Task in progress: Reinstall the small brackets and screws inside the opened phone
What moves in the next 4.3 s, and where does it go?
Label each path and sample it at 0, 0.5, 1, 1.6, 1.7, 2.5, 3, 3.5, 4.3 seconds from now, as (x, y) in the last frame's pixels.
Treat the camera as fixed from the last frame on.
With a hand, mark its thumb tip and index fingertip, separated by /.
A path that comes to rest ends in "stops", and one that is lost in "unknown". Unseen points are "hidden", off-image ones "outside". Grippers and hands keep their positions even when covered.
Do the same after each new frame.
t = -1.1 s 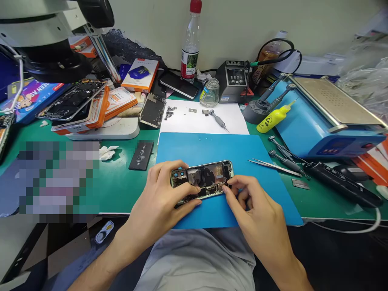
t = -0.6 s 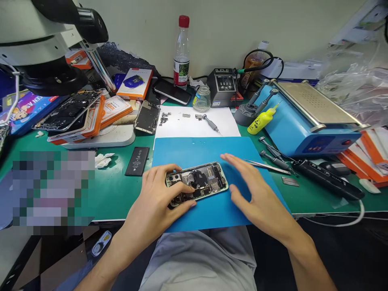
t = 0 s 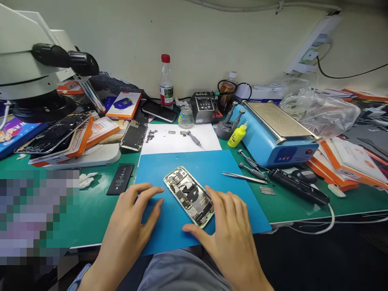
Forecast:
opened white smartphone with exposed internals: (190, 196) (187, 202) (188, 186) (188, 180) (187, 179) stops
dark gray precision screwdriver: (253, 171) (251, 168) (251, 171) (213, 178) (202, 177) (194, 179) (191, 179) (195, 176) (193, 185)
left hand: (157, 200)/(161, 190) (184, 230)/(185, 199) (178, 209)/(179, 201) (187, 206)/(175, 206) (188, 208)/(174, 207) (185, 202)/(172, 206) (184, 200)/(173, 203) (181, 198)/(180, 195) (179, 196)/(180, 198)
right hand: (185, 225)/(209, 188) (247, 168)/(248, 166) (247, 169)/(247, 166) (199, 186)/(211, 161) (191, 184)/(201, 160) (183, 189)/(186, 163) (184, 190)/(179, 165) (187, 188)/(192, 158) (186, 190)/(186, 167)

